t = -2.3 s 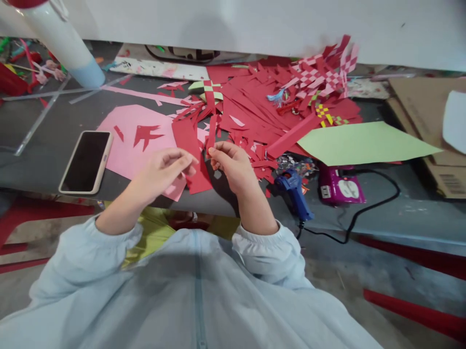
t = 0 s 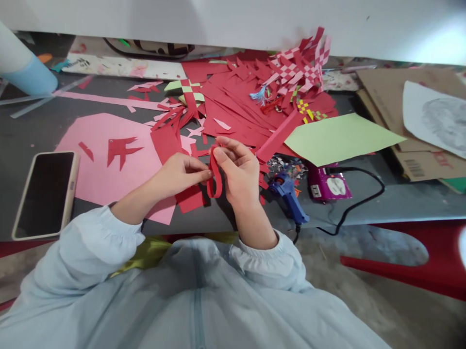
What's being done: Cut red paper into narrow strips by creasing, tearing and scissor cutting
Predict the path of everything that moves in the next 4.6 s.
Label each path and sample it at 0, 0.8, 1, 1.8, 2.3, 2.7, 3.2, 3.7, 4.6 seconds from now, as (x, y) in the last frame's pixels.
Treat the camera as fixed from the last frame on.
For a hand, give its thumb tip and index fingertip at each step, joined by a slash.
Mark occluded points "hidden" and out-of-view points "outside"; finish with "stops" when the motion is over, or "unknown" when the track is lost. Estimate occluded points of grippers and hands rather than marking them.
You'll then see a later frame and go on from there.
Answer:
narrow red paper strip: (216, 174) (216, 176) (207, 175) (225, 156) (225, 152) (215, 147) (201, 137) (198, 140) (143, 107)
left hand: (214, 176)/(209, 185) (213, 168)/(203, 183) (219, 171)/(200, 183) (216, 176)/(211, 182) (210, 165)/(207, 170) (200, 148)/(196, 155) (181, 127)/(174, 135) (177, 132)/(172, 136) (176, 141)/(171, 129)
right hand: (212, 150)/(218, 142) (210, 150)/(215, 151) (208, 151)/(211, 153) (243, 137)/(241, 142) (251, 138)/(249, 143) (241, 138)/(242, 145) (225, 143)/(227, 149) (222, 144)/(224, 152) (218, 149)/(219, 144)

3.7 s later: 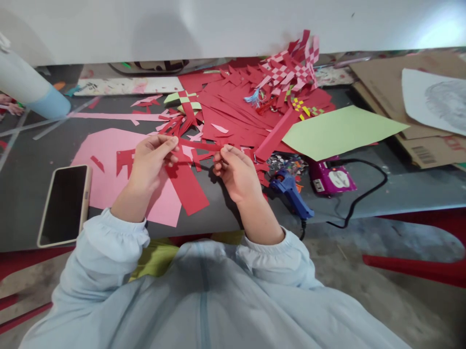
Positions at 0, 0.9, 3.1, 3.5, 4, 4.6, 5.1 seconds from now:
narrow red paper strip: (199, 145) (147, 120) (147, 120) (147, 120) (147, 120) (144, 119) (171, 135)
narrow red paper strip: hidden hidden (181, 126) (174, 122) (186, 130) (189, 138) (180, 133)
left hand: (178, 140)/(174, 144) (178, 148)/(172, 137) (166, 143)/(167, 133) (159, 130)/(170, 123) (152, 140)/(165, 140) (155, 138)/(162, 124) (169, 125)/(168, 123)
right hand: (219, 147)/(223, 154) (217, 153)/(218, 148) (190, 120)/(189, 123) (187, 104)/(186, 111) (191, 105)/(193, 117) (187, 110)/(191, 120) (176, 113)/(185, 120)

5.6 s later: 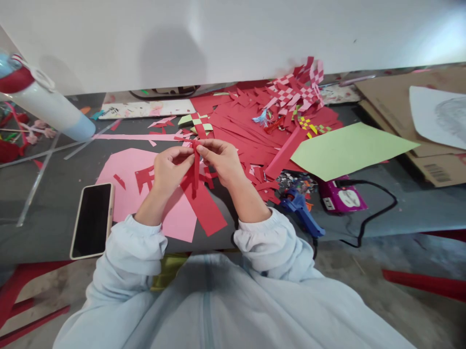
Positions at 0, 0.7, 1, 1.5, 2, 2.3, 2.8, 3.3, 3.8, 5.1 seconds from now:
narrow red paper strip: (195, 170) (175, 157) (173, 159) (177, 160) (180, 161) (186, 163) (190, 166) (184, 158) (180, 154) (192, 170)
narrow red paper strip: hidden hidden hidden (194, 151) (205, 131) (204, 143) (211, 142) (191, 164) (185, 158) (196, 167)
left hand: (194, 155)/(194, 154) (176, 153)/(177, 159) (173, 152)/(174, 159) (176, 154)/(176, 162) (182, 155)/(182, 159) (192, 157)/(192, 161) (193, 159)/(194, 167) (187, 154)/(185, 164) (180, 142)/(182, 155) unknown
right hand: (194, 146)/(197, 145) (216, 140)/(210, 139) (208, 155)/(198, 154) (205, 155)/(195, 148) (218, 136)/(213, 123) (220, 131)/(217, 125) (217, 136)/(217, 131) (192, 162)/(188, 164) (189, 164)/(185, 163) (195, 152)/(196, 145)

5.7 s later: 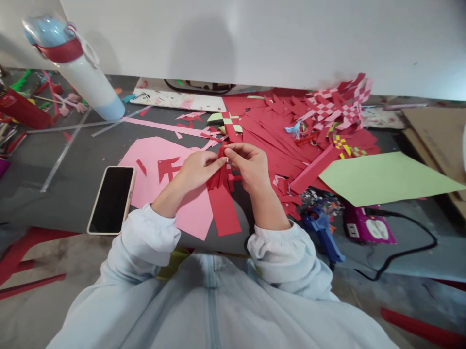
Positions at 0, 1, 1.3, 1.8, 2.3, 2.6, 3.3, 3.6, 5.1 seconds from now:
narrow red paper strip: (220, 165) (185, 150) (184, 156) (190, 161) (184, 158) stops
narrow red paper strip: hidden hidden hidden hidden hidden (219, 155) (230, 137) (227, 142) (165, 136)
left hand: (226, 158)/(212, 172) (182, 144)/(182, 145) (180, 151)/(178, 152) (191, 146)/(195, 141) (210, 165)/(215, 169) (209, 165)/(215, 170) (208, 155)/(214, 143) (214, 158)/(213, 161) (163, 136)/(158, 140)
right hand: (223, 151)/(224, 149) (233, 150)/(232, 146) (233, 149)/(230, 146) (239, 156)/(227, 151) (230, 159)/(218, 149) (230, 156)/(217, 150) (242, 140)/(236, 131) (239, 143)/(233, 131) (221, 149)/(219, 162)

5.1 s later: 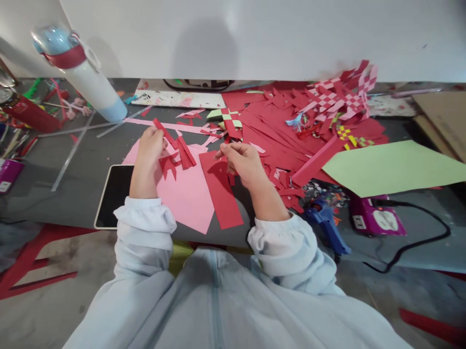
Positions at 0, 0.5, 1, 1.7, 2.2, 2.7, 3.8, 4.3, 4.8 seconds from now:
narrow red paper strip: (165, 134) hidden hidden (157, 138) (156, 137) hidden hidden hidden hidden
right hand: (218, 143)/(218, 157) (224, 140)/(224, 154) (193, 161)/(197, 161) (199, 156)/(196, 155) (189, 160)/(189, 158) (204, 153)/(203, 154) (221, 151)/(224, 153) (208, 150)/(211, 150) (211, 143)/(215, 136)

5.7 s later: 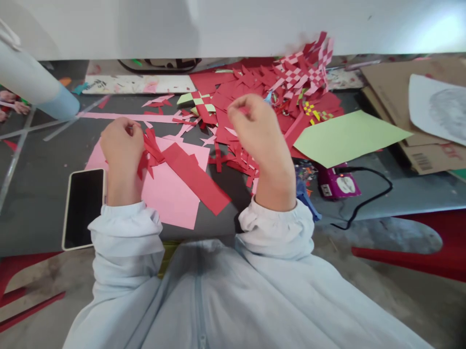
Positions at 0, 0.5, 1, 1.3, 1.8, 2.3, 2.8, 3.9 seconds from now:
wide red paper rectangle: (196, 178) (196, 178) (193, 171) (196, 173) (196, 176) (201, 181) (217, 205) (202, 219)
left hand: (134, 129)/(139, 129) (136, 132)/(142, 130) (145, 124)/(150, 122) (141, 122)/(144, 115) (160, 224)/(163, 217) (180, 235)/(184, 228) (208, 239)/(216, 234) (190, 239)/(190, 235)
right hand: (233, 111)/(230, 116) (226, 174)/(218, 173) (206, 204)/(206, 193) (218, 208)/(207, 191) (219, 212)/(211, 194) (229, 215)/(218, 206) (238, 243)/(224, 230) (226, 211)/(217, 213)

